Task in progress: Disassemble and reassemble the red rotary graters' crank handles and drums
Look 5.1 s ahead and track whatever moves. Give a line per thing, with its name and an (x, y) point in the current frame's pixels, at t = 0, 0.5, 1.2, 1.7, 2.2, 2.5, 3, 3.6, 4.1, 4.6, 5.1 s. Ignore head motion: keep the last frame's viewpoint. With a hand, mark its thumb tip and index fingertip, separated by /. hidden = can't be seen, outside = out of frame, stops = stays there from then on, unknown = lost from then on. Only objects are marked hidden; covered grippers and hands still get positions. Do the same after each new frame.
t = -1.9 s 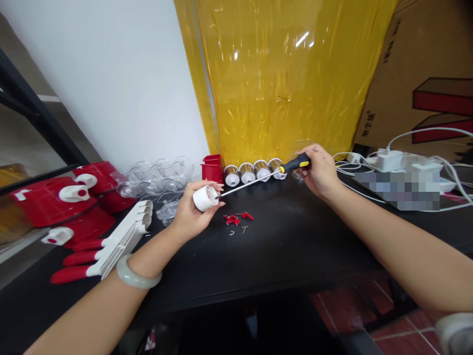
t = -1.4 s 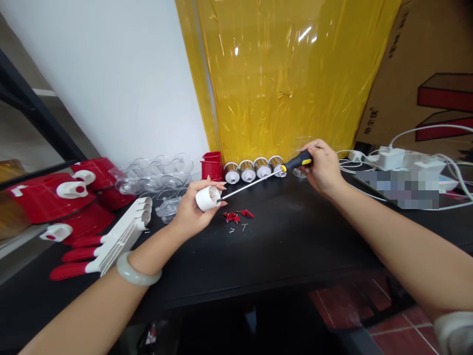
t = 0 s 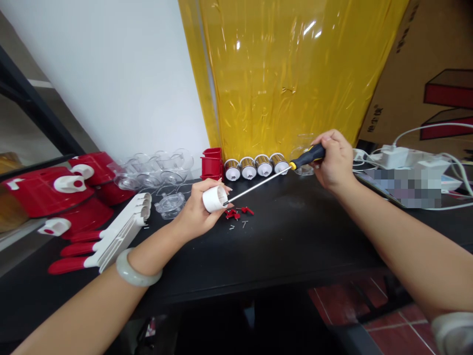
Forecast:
white crank handle with red grip: (214, 200) (212, 198) (212, 199) (210, 196) (211, 197) (206, 217) (203, 219) (201, 221) (197, 221) (204, 228) (202, 225)
black and yellow screwdriver: (288, 168) (293, 164) (291, 166) (287, 167) (282, 168) (274, 170) (272, 170) (269, 169) (264, 171) (268, 181) (267, 177)
left hand: (230, 209)/(220, 187) (228, 206)/(217, 187) (229, 208)/(216, 186) (225, 204)/(214, 183) (223, 196)/(211, 177) (216, 187)/(208, 178) (216, 183)/(207, 179) (213, 176)/(207, 182) (212, 175)/(209, 187) (221, 184)/(211, 191) (216, 181)/(209, 190)
right hand: (321, 133)/(318, 146) (330, 129)/(326, 141) (331, 132)/(324, 143) (331, 132)/(315, 148) (313, 136)/(304, 154) (304, 142)/(299, 158) (303, 144)/(298, 158) (302, 147)/(297, 156) (293, 154)/(293, 158) (281, 161)/(290, 180) (288, 156)/(294, 176)

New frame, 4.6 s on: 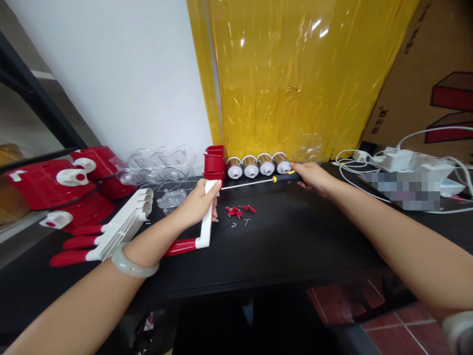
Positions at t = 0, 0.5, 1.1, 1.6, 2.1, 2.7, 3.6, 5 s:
right hand: (285, 160)/(293, 179) (292, 155)/(297, 175) (279, 168)/(287, 184) (287, 166)/(291, 183) (283, 172)/(288, 183) (290, 168)/(299, 181) (288, 167)/(297, 178) (288, 157)/(289, 175)

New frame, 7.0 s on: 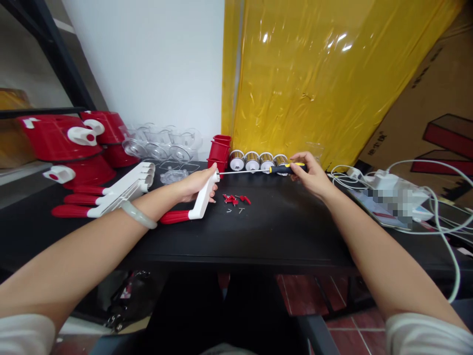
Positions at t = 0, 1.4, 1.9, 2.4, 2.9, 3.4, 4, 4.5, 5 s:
right hand: (289, 164)/(292, 160) (293, 159)/(290, 165) (293, 167)/(298, 154) (294, 160)/(294, 163) (296, 158)/(294, 164) (293, 167)/(301, 155) (294, 164)/(300, 154) (295, 158)/(296, 163) (291, 165)/(298, 158)

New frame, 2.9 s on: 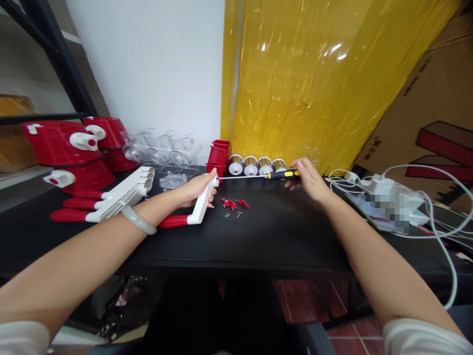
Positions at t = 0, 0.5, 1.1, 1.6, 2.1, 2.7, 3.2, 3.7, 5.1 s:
left hand: (222, 170)/(218, 183) (221, 167)/(217, 181) (220, 167)/(216, 180) (221, 168)/(217, 181) (221, 166)/(217, 180) (220, 165)/(216, 179) (220, 166)/(216, 179) (221, 168)/(217, 182) (219, 191)/(217, 183)
right hand: (293, 163)/(292, 169) (290, 172)/(298, 160) (291, 168)/(298, 158) (292, 162)/(293, 167) (288, 169)/(295, 162) (289, 170)/(296, 158) (290, 164)/(290, 168) (295, 165)/(294, 162) (292, 163)/(291, 168)

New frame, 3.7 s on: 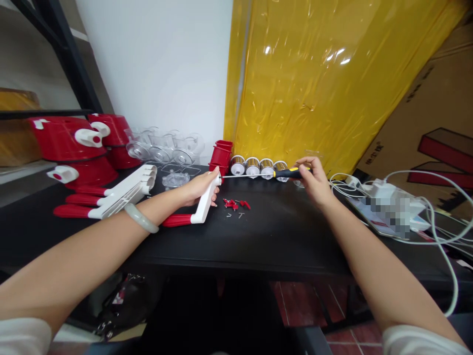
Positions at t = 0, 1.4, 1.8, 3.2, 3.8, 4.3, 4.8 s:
left hand: (224, 167)/(220, 181) (221, 190)/(219, 182) stops

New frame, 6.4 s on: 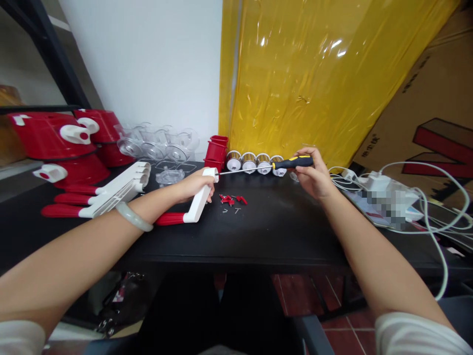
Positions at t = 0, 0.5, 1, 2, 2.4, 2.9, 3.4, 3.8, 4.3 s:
black and yellow screwdriver: (270, 167) (270, 168) (270, 169) (272, 172) (271, 173) (272, 172) (273, 172) (279, 173) (270, 177)
left hand: (215, 188)/(216, 178) (215, 188)/(216, 178) (216, 187)/(216, 178) (223, 191)/(217, 176) (222, 191)/(218, 177) (222, 192)/(219, 179) (221, 196)/(220, 186) stops
right hand: (296, 164)/(298, 156) (298, 159)/(298, 159) (299, 156)/(296, 161) (296, 156)/(299, 159) (297, 156)/(298, 159) (297, 155)/(299, 159) (295, 158)/(299, 160) (296, 160)/(300, 162) (282, 175)/(288, 171)

